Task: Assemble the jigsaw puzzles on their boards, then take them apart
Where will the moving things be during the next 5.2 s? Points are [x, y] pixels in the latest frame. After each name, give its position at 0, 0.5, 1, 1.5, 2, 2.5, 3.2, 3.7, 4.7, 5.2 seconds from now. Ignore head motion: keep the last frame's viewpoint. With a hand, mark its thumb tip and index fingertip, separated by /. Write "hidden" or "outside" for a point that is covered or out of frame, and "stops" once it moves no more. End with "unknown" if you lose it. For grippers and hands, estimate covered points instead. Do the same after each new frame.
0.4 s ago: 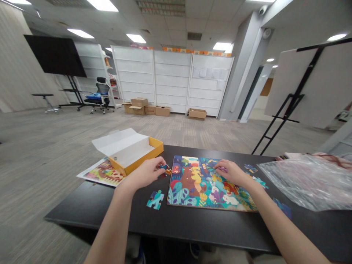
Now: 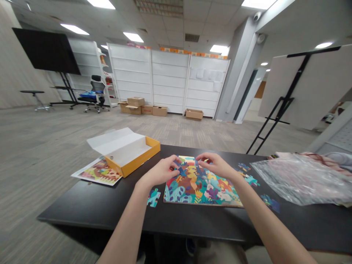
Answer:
orange and blue puzzle piece: [177, 164] [180, 164] [185, 166] [189, 167] [189, 167] [191, 172] [191, 171] [192, 170] hidden hidden
yellow and navy puzzle piece: [243, 175] [243, 175] [243, 175] [243, 175] [243, 175] [243, 175] [243, 175] [243, 175] [238, 175] [213, 165]
left hand: [179, 173]/[181, 166] [176, 170]/[181, 166] [182, 175]/[183, 173] [189, 178]/[190, 171] [186, 177]/[184, 175] [185, 177]/[183, 175] [187, 177]/[190, 177] [185, 176]/[188, 180] stops
right hand: [198, 162]/[196, 162] [195, 163]/[194, 159] [193, 164]/[193, 163] [191, 162]/[193, 164] [191, 166]/[191, 164] [195, 176]/[190, 169] [197, 173]/[192, 172] [199, 172]/[195, 174] [235, 170]/[234, 168] [211, 168]/[215, 168]

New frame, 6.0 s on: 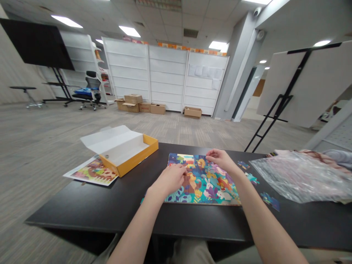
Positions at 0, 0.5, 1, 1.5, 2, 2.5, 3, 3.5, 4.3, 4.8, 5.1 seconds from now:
yellow and navy puzzle piece: [208, 159] [198, 159] [202, 154] [209, 157] [221, 168] [220, 172] [215, 168] [206, 161] [189, 157] stops
left hand: [182, 175]/[186, 177] [173, 174]/[175, 174] [167, 171]/[168, 171] [169, 169]/[167, 167] [173, 168]/[172, 168] stops
right hand: [205, 158]/[207, 157] [197, 158]/[197, 155] [206, 153]/[203, 150] [213, 153]/[212, 153] [221, 172]/[221, 173] [220, 175]/[221, 176] [217, 166]/[217, 164] [207, 160]/[209, 157] [192, 155]/[192, 155] [192, 153]/[192, 155] [193, 159]/[190, 156]

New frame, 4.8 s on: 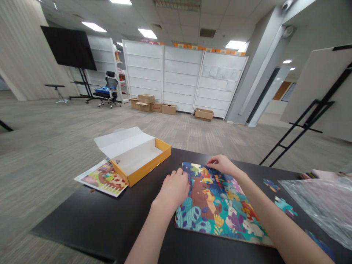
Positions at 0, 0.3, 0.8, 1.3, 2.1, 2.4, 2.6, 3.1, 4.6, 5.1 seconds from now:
dark blue puzzle piece: [271, 186] [271, 186] [271, 186] [271, 186] [271, 186] [269, 182] [263, 174] [201, 160] [200, 167] [207, 171]
right hand: [208, 165]/[208, 166] [210, 172]/[206, 167] [209, 173]/[206, 167] [210, 173]/[205, 168] [276, 193]/[277, 191] [270, 188]/[277, 187] [262, 177]/[267, 177] [201, 159]/[200, 153] [200, 167]/[196, 163] [205, 172]/[206, 168]

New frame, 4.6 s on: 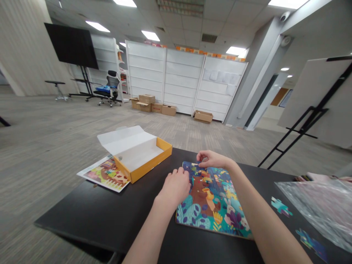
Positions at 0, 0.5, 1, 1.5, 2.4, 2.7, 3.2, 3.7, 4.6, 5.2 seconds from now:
dark blue puzzle piece: [201, 166] [207, 170] [214, 178] [210, 179] [209, 179] [210, 181] hidden hidden hidden hidden
blue and green edge puzzle piece: [311, 243] [311, 243] [311, 243] [311, 243] [311, 243] [311, 243] [311, 243] [320, 250] [201, 176] [198, 173]
left hand: [189, 183]/[186, 180] [189, 183]/[187, 180] [189, 183]/[186, 181] [189, 183]/[187, 181] [189, 184]/[187, 182] [188, 183]/[186, 180] [188, 185]/[187, 179] [188, 187]/[187, 180] [192, 178]/[196, 175] [192, 179]/[195, 168]
right hand: [200, 166]/[196, 163] [205, 171]/[206, 168] [212, 175]/[211, 171] [209, 173]/[211, 173] [209, 176]/[208, 176] [215, 178]/[213, 176] [323, 246]/[314, 232] [325, 258]/[317, 243] [205, 175]/[203, 171] [203, 175]/[203, 170]

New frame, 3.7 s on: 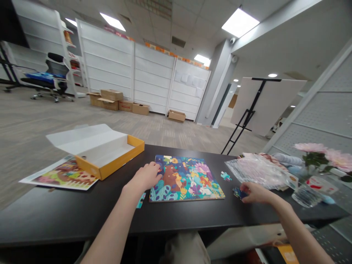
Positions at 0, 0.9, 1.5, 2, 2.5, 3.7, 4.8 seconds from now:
teal and purple puzzle piece: [141, 200] [141, 200] hidden hidden hidden [138, 198] [161, 169]
blue and green edge puzzle piece: [240, 193] [169, 163] [167, 160] [167, 157] [167, 159] hidden hidden
left hand: [159, 175]/[159, 170] [163, 166]/[166, 164] [162, 167]/[166, 158] [161, 172]/[162, 173] [162, 172]/[162, 172] [134, 210]/[139, 189] [161, 169]/[160, 165]
right hand: [244, 199]/[242, 192] [173, 162]/[172, 160] [172, 162]/[172, 159] [171, 156]/[171, 154] [171, 156]/[169, 155] [175, 155]/[172, 155] [196, 158]/[195, 158]

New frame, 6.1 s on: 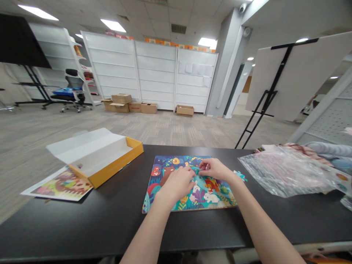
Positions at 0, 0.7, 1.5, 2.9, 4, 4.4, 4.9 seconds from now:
turquoise and white puzzle piece: [240, 176] [223, 172] [198, 167] [211, 183] [208, 182] hidden hidden
left hand: [194, 182]/[196, 179] [196, 184]/[197, 183] [198, 175]/[195, 167] [199, 189]/[205, 184] [204, 191]/[208, 190] [201, 189]/[205, 186] [153, 169]/[150, 162]

